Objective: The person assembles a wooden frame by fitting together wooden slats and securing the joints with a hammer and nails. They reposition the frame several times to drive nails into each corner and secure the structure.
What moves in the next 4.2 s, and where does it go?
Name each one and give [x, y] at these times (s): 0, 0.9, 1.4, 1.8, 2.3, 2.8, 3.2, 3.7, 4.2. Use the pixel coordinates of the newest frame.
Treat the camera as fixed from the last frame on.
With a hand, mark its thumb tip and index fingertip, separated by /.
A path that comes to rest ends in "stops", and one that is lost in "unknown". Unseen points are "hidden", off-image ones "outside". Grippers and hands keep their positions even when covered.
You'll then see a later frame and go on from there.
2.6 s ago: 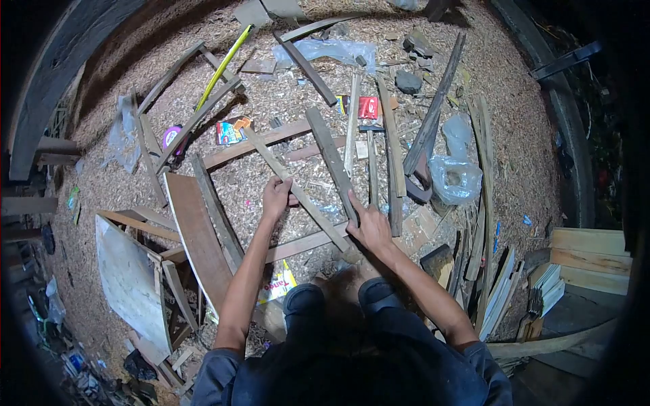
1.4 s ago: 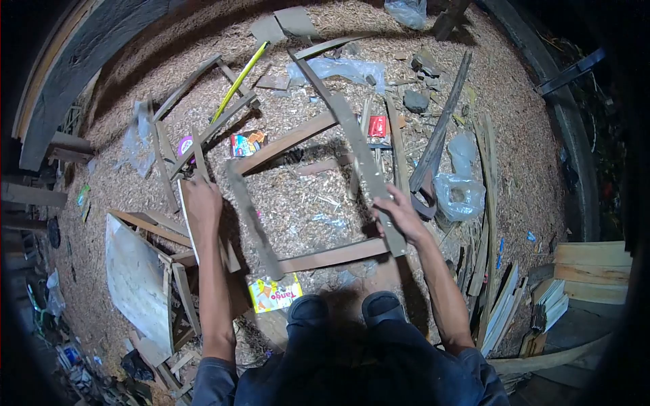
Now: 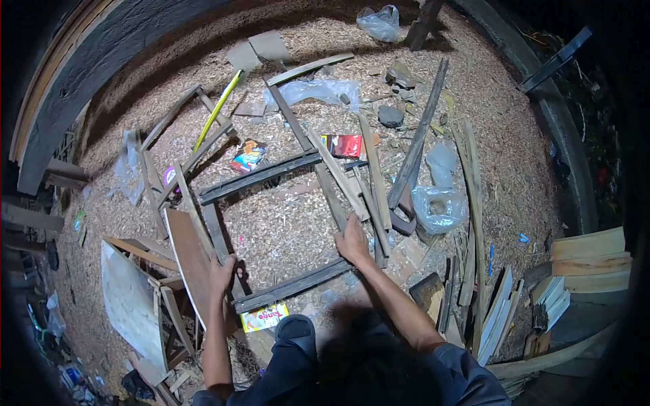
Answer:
rectangular wooden frame: [276, 231] [291, 234] stops
small metal nail: hidden hidden hidden [434, 211] [359, 219] [305, 139] [299, 150] [304, 158] [305, 151]
left hand: [233, 256]/[230, 250] [250, 268]/[226, 258] [272, 264]/[264, 251] [295, 258]/[286, 248] [355, 225]/[356, 220] [302, 143]/[302, 141] [302, 154]/[301, 150] [300, 162]/[303, 158] [303, 153]/[301, 149]
right hand: [338, 235]/[349, 219] [431, 210]/[431, 209] [428, 208]/[429, 210] [437, 212]/[437, 212] [362, 222]/[355, 224] [373, 203]/[380, 190] [356, 206]/[364, 193] [356, 200]/[360, 180] [364, 185]/[367, 175]

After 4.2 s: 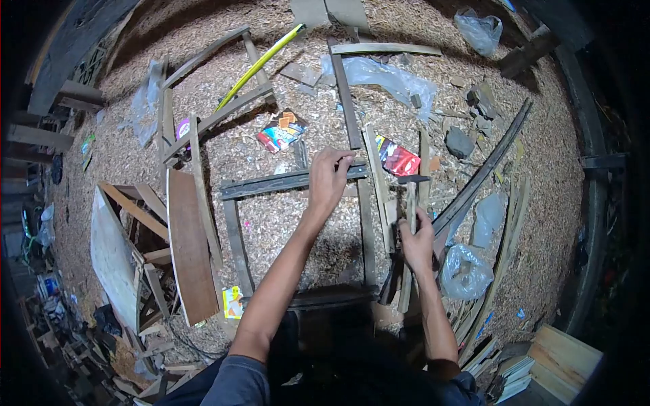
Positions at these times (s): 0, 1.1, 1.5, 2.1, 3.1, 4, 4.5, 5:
wooden-handled claw hammer: [410, 218] [387, 194] [385, 196] [383, 196] [390, 195] [400, 195] [386, 201] [393, 199]
small metal nail: [353, 156] [365, 165] [361, 165] [360, 166] hidden hidden hidden hidden
left hand: [350, 158]/[350, 152] [360, 165]/[357, 161] [358, 165]/[357, 160] [357, 170]/[358, 163] [338, 151]/[327, 169] [336, 156]/[328, 168] [340, 156]/[328, 168] [352, 171]/[351, 162]
right hand: [405, 220]/[412, 207] [389, 201]/[391, 192] [387, 202]/[389, 195] [384, 201]/[389, 194] [384, 201]/[390, 196] [385, 199]/[391, 201] [385, 204]/[391, 205] [387, 205]/[394, 202]

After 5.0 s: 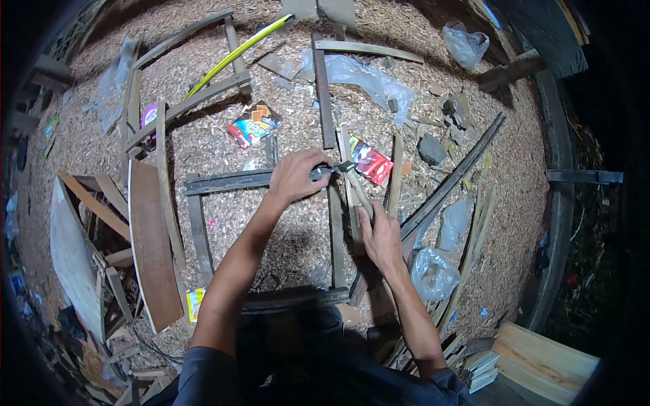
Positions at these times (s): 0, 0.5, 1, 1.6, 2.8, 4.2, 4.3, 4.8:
wooden-handled claw hammer: [364, 201] [357, 202] [364, 196] [358, 193] [362, 194] [374, 187] [354, 192] [365, 216]
left hand: [328, 172]/[326, 163] [316, 167]/[299, 169] [315, 157]/[297, 173] [315, 156]/[297, 173] [314, 157]/[297, 171] [314, 156]/[297, 171] [314, 158]/[297, 173] [334, 171]/[321, 162]
right hand: [363, 209]/[369, 206] [357, 207]/[366, 209] [359, 203]/[366, 205] [353, 206]/[364, 208] [358, 199]/[368, 199] [359, 192]/[367, 191] [356, 200]/[363, 199] [361, 222]/[366, 218]

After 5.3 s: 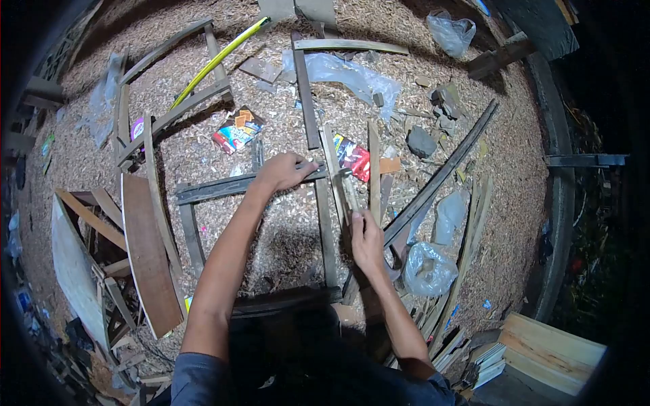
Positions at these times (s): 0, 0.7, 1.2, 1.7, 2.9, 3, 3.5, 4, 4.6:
wooden-handled claw hammer: [355, 208] [349, 183] [350, 173] [342, 143] [339, 134] [344, 141] [353, 146] [324, 126] [360, 155]
left hand: [316, 167]/[304, 170] [291, 158]/[280, 175] [290, 157]/[280, 176] [296, 160]/[291, 168] [302, 164]/[299, 166] [304, 161]/[298, 167] [315, 168]/[303, 173] [310, 185]/[299, 170] [319, 168]/[305, 172]
right hand: [353, 215]/[358, 213] [336, 182]/[339, 171] [352, 170]/[340, 165] [344, 151]/[334, 146] [329, 162]/[335, 142] [323, 160]/[339, 145] [346, 153]/[355, 151] [321, 137]/[330, 135] [352, 162]/[357, 161]

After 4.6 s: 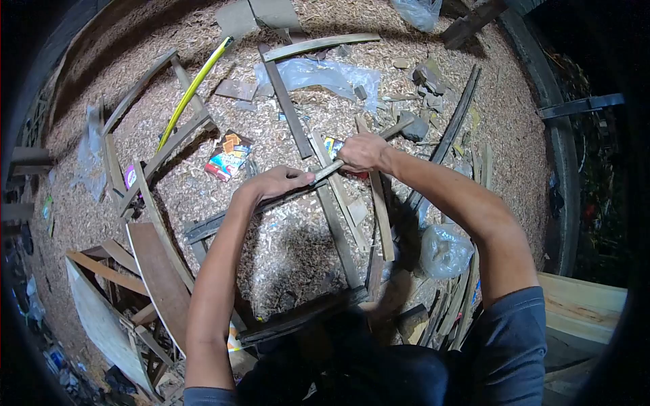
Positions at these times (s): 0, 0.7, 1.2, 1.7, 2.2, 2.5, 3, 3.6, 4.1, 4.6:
wooden-handled claw hammer: [353, 154] [321, 133] [350, 146] [368, 182] [347, 207] [337, 211] [347, 202] [342, 207] [357, 194] [347, 201]
left hand: [316, 178]/[303, 183] [308, 201]/[302, 181] [304, 192]/[300, 179] [317, 183]/[307, 175] [295, 178]/[283, 188] stops
right hand: [347, 163]/[352, 160] [313, 155]/[325, 154] [334, 159]/[344, 154] [354, 185]/[361, 184] [344, 208]/[342, 210] [333, 208]/[340, 210] [338, 203]/[344, 206] [336, 206]/[345, 212] [344, 197]/[350, 209] [344, 199]/[355, 209]

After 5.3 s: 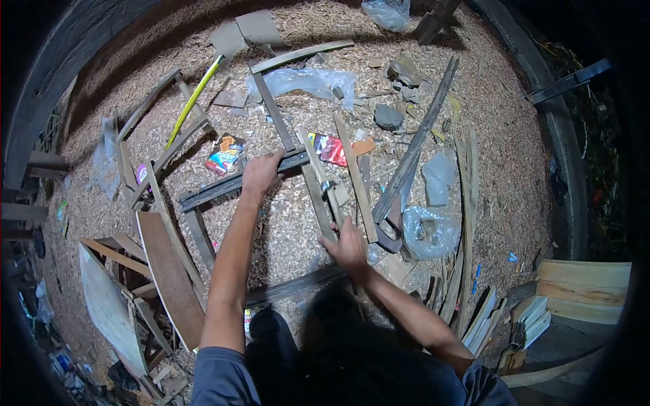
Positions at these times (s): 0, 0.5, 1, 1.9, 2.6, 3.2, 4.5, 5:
wooden-handled claw hammer: [336, 213] [351, 208] stops
small metal nail: hidden hidden hidden hidden hidden hidden [361, 233] [281, 185]
left hand: [282, 175]/[279, 155] [259, 170]/[243, 156] [222, 161]/[203, 160] [206, 194]/[194, 197] [203, 216]/[184, 217] [207, 230]/[180, 223] [354, 246]/[360, 232] [285, 182]/[283, 178]
right hand: [320, 238]/[340, 226] [328, 231]/[350, 206] [317, 224]/[341, 204] [315, 207]/[329, 185] [291, 192]/[307, 168] [308, 206]/[317, 183] [356, 242]/[363, 231] [342, 221]/[354, 207]

